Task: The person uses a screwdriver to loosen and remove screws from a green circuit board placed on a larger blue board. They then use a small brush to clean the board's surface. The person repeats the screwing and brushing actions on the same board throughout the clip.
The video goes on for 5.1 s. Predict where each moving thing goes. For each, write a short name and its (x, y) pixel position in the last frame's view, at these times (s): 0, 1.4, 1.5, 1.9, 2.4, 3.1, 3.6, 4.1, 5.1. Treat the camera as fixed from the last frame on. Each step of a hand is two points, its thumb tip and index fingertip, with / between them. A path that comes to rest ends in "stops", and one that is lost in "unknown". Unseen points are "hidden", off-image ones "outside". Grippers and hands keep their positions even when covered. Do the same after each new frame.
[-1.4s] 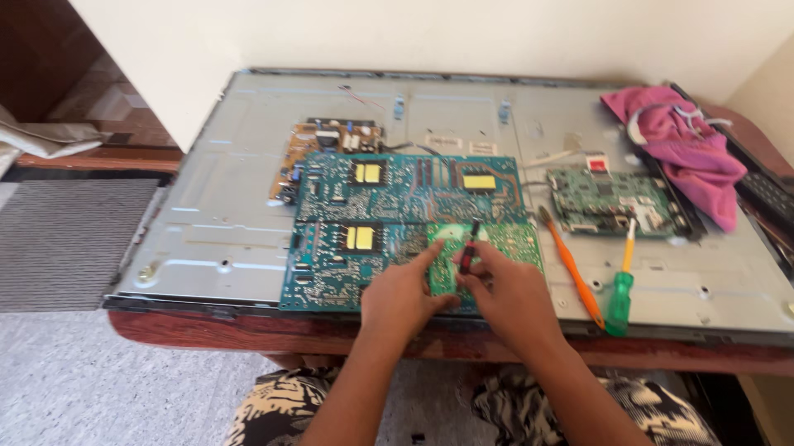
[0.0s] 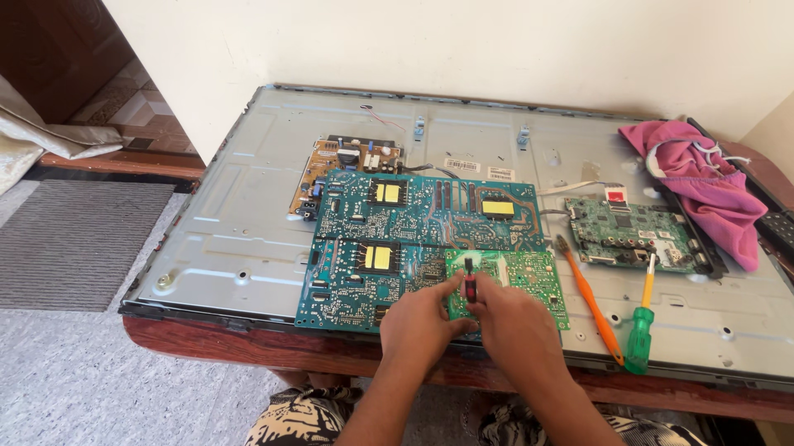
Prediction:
small red and black screwdriver: (470, 287) (461, 279) (457, 282) (455, 283) (456, 275) (459, 281) (462, 275) (458, 275) (451, 296)
left hand: (473, 332)/(461, 273) (464, 328)/(462, 286) (464, 325)/(460, 289) (461, 312)/(459, 294) (459, 318)/(460, 288) (459, 321)/(460, 293) (461, 321)/(461, 285) (457, 313)/(459, 278) (459, 318)/(457, 273)
right hand: (472, 302)/(478, 289) (457, 294)/(463, 279) (457, 295)/(461, 279) (453, 300)/(457, 285) (453, 298)/(457, 284) (455, 303)/(461, 287) stops

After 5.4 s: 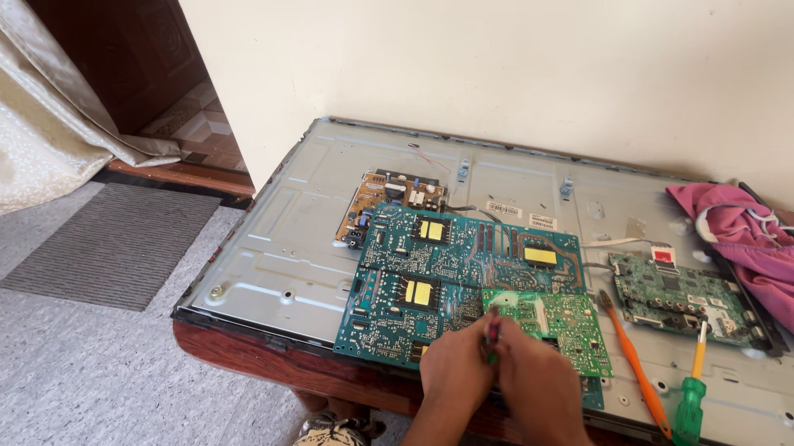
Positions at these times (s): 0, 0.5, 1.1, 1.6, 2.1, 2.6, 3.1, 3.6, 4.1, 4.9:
small red and black screwdriver: (493, 330) (499, 328) (500, 331) (517, 327) (509, 333) (600, 305) (541, 308) (522, 312) stops
small bright green circuit board: (545, 331) (546, 323) (558, 322) (555, 321) (552, 325) (536, 325) (545, 322) stops
left hand: (504, 357)/(498, 315) (505, 356)/(498, 318) (502, 355)/(505, 305) (503, 362)/(498, 324) (507, 360)/(501, 305) (514, 369)/(495, 303) stops
right hand: (504, 338)/(506, 317) (506, 335)/(511, 322) (520, 339)/(517, 326) (520, 340)/(516, 318) (509, 343)/(514, 332) (558, 327)/(570, 313) (525, 329)/(532, 316) (515, 329)/(525, 318) stops

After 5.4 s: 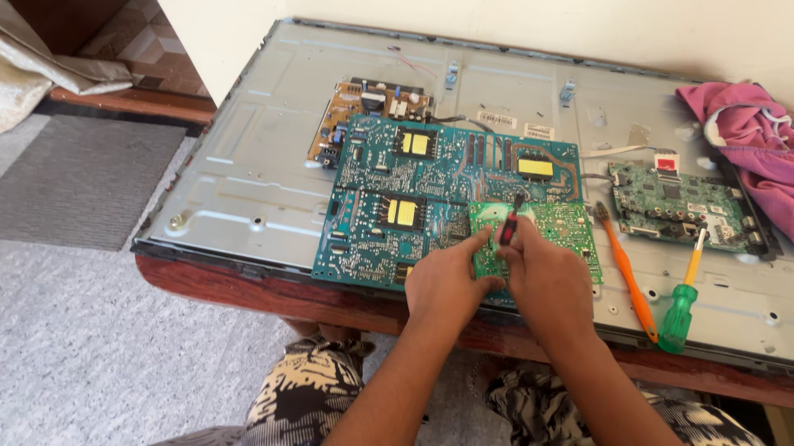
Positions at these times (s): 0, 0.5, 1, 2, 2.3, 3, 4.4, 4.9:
small red and black screwdriver: (509, 229) (508, 223) (508, 229) (513, 233) (513, 224) (503, 231) (456, 242) (450, 240)
orange toothbrush: (625, 269) (625, 269) (625, 269) (625, 269) (625, 269) (625, 269) (565, 269) (534, 316)
left hand: (501, 290)/(489, 230) (502, 291)/(491, 227) (501, 290)/(488, 228) (505, 291)/(490, 230) (506, 293)/(493, 231) (523, 229)/(515, 230) (475, 267)/(461, 249) (472, 262)/(458, 241)
right hand: (503, 247)/(511, 235) (500, 237)/(509, 227) (503, 247)/(513, 234) (507, 252)/(515, 235) (507, 243)/(517, 230) (514, 286)/(515, 278) (615, 302)/(577, 279) (618, 327)/(566, 296)

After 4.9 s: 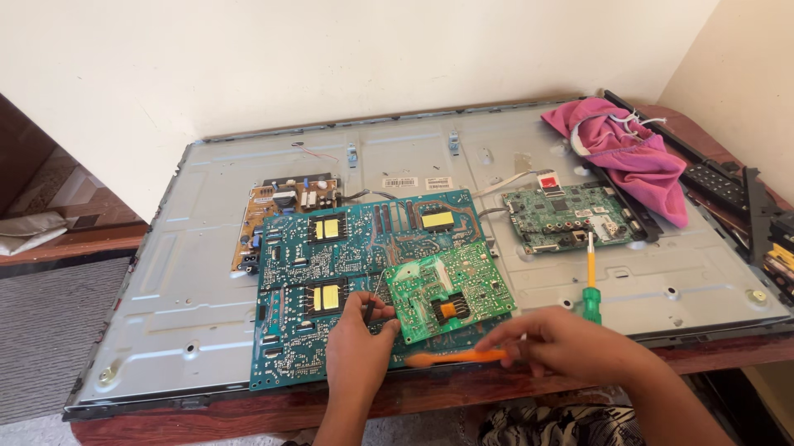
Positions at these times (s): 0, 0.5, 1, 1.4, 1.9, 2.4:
small red and black screwdriver: (370, 308) (370, 309) (370, 309) (367, 308) (359, 292) (356, 291)
orange toothbrush: (466, 357) (484, 300) (475, 324) (470, 352) (530, 265) (513, 271)
left hand: (394, 323)/(378, 307) (397, 329)/(380, 309) (397, 330)/(379, 310) (396, 329)/(377, 309) (359, 322)/(361, 288) (380, 327)/(360, 292)
right hand: (533, 348)/(485, 331) (528, 317)/(494, 302) (523, 337)/(487, 324) (528, 339)/(491, 327) (538, 295)/(530, 278) (521, 287)/(513, 264)

